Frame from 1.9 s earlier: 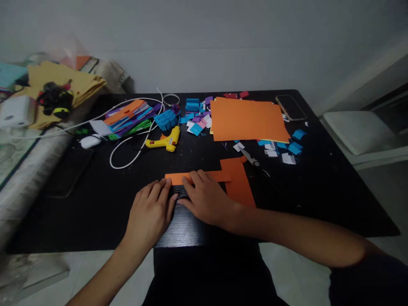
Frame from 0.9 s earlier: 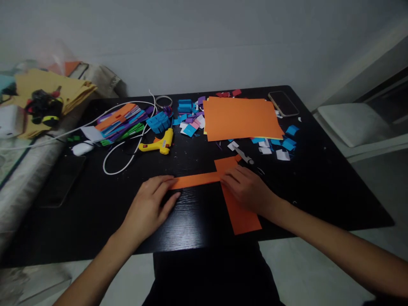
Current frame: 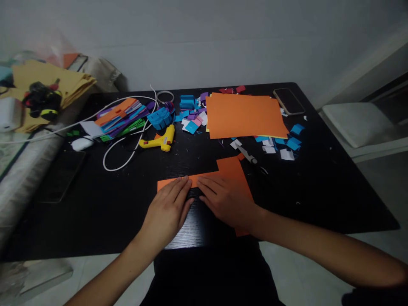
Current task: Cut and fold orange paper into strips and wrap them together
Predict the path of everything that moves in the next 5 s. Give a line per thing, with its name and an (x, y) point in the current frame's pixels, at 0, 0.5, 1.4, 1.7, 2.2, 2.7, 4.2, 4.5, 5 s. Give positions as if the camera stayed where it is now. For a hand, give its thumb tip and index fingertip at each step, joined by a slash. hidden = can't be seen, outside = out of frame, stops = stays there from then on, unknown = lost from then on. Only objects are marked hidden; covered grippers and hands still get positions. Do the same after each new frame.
folded orange paper strip: (193, 181) (191, 181) (194, 180) (202, 180) (187, 197) (197, 207) (191, 199) (192, 198) (194, 197)
left hand: (192, 199)/(194, 181) (190, 200)/(189, 183) (188, 185)/(189, 182) (207, 180)/(207, 173) (210, 181)/(205, 182) (216, 174)/(207, 179) (218, 182)/(210, 178) (216, 176)/(211, 178) (217, 173)/(213, 166)
right hand: (201, 197)/(196, 188) (196, 196)/(195, 184) (221, 178)/(218, 171) (218, 178)/(217, 176) (216, 176)/(213, 171) (214, 170)/(216, 168) (216, 173)/(215, 171) (217, 170)/(217, 167) (218, 167)/(218, 162)

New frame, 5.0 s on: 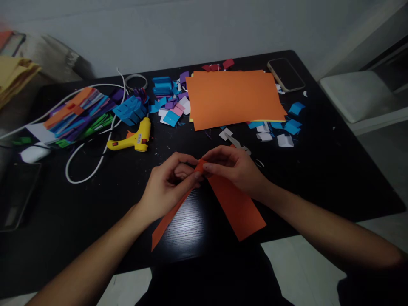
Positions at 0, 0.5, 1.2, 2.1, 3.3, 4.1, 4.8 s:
folded orange paper strip: (175, 209) (177, 208) (179, 208) (177, 208) (218, 209) (220, 194) (188, 183)
left hand: (203, 175)/(198, 166) (202, 174)/(198, 163) (201, 174)/(201, 169) (200, 173)/(201, 165) (192, 166)/(187, 176) (195, 170)/(190, 174) (179, 176)/(182, 176)
right hand: (203, 167)/(203, 160) (203, 167)/(204, 160) (203, 167)/(204, 161) (202, 166)/(203, 169) (195, 176)/(197, 179) (195, 185)/(196, 188) (197, 190)/(205, 194)

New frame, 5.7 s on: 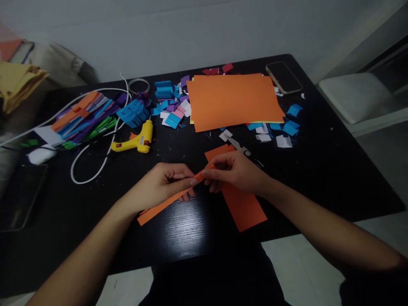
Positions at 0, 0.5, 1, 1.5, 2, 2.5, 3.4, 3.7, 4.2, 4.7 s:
folded orange paper strip: (175, 197) (174, 201) (177, 212) (176, 211) (175, 210) (174, 212) (173, 210) (175, 211) (179, 215) (176, 207)
left hand: (200, 182)/(197, 189) (203, 175)/(201, 181) (201, 173)/(199, 179) (201, 172)/(198, 179) (201, 173)/(198, 179) (202, 176)/(198, 180) (200, 174)/(196, 178) (200, 175)/(197, 180) (197, 170)/(196, 177) (200, 173)/(196, 180)
right hand: (200, 175)/(201, 177) (200, 172)/(201, 175) (200, 173)/(201, 169) (200, 177)/(198, 169) (200, 178)/(198, 171) (200, 181)/(201, 176) (198, 181)/(199, 175) (199, 178)/(202, 180) (201, 176)/(202, 179) (204, 169)/(205, 174)

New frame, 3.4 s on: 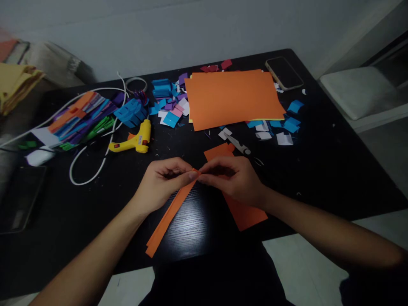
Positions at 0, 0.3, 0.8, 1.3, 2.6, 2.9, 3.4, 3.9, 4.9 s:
folded orange paper strip: (172, 211) (174, 212) (178, 216) (175, 207) (192, 177) (193, 178) (194, 176) (194, 174) (199, 163)
right hand: (197, 181)/(198, 175) (198, 178)/(201, 180) (200, 176)/(202, 179) (203, 168)/(204, 173) (197, 171)/(201, 176) (198, 170)/(197, 175) (199, 168)/(199, 173) (200, 165)/(201, 170) (207, 152)/(208, 157)

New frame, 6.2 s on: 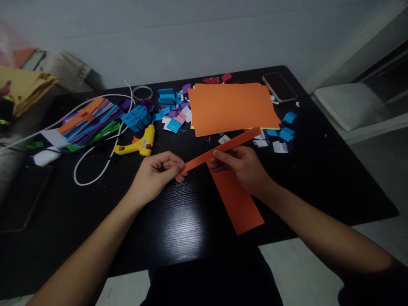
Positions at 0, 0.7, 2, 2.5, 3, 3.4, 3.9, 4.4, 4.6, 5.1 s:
folded orange paper strip: (221, 150) (200, 169) (185, 194) (180, 208) (181, 219) (181, 219) (183, 199) (192, 184) (192, 185) (201, 169)
left hand: (187, 165)/(184, 169) (194, 175)/(190, 179) (195, 175)/(191, 182) (195, 175)/(191, 184) (195, 175)/(191, 183) (196, 175)/(191, 183) (194, 177)/(190, 183) stops
right hand: (213, 151)/(213, 157) (207, 161)/(208, 164) (201, 169)/(204, 173) (195, 181)/(198, 185) (191, 190)/(196, 193) (195, 180)/(196, 184) (204, 163)/(205, 168) (206, 160)/(208, 166) (196, 176)/(198, 181) (206, 160)/(208, 164)

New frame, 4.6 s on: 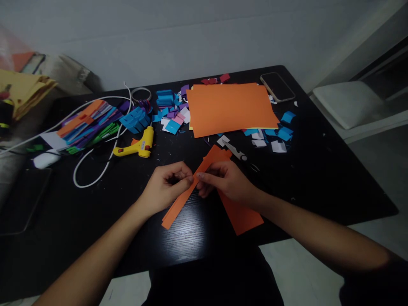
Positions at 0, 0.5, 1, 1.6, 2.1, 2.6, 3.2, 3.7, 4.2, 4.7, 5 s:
folded orange paper strip: (191, 186) (200, 169) (213, 152) (198, 174) (203, 165) (210, 154) (199, 171) (191, 166) (197, 171) (201, 166) (202, 162)
left hand: (193, 177)/(190, 184) (191, 176)/(189, 182) (183, 173)/(181, 176) (192, 172)/(190, 176) (191, 175)/(188, 179) (178, 163)/(178, 165) (193, 174)/(191, 179) (190, 168)/(188, 174) (199, 172)/(195, 172) (201, 175)/(199, 170) (200, 178)/(199, 168)
right hand: (194, 176)/(197, 181) (204, 161)/(206, 165) (221, 142)/(223, 148) (199, 166)/(202, 172) (205, 158)/(208, 163) (215, 147)/(216, 153) (202, 161)/(209, 169) (220, 144)/(218, 145) (198, 174)/(197, 165) (197, 174)/(198, 164) (197, 173)/(201, 165)

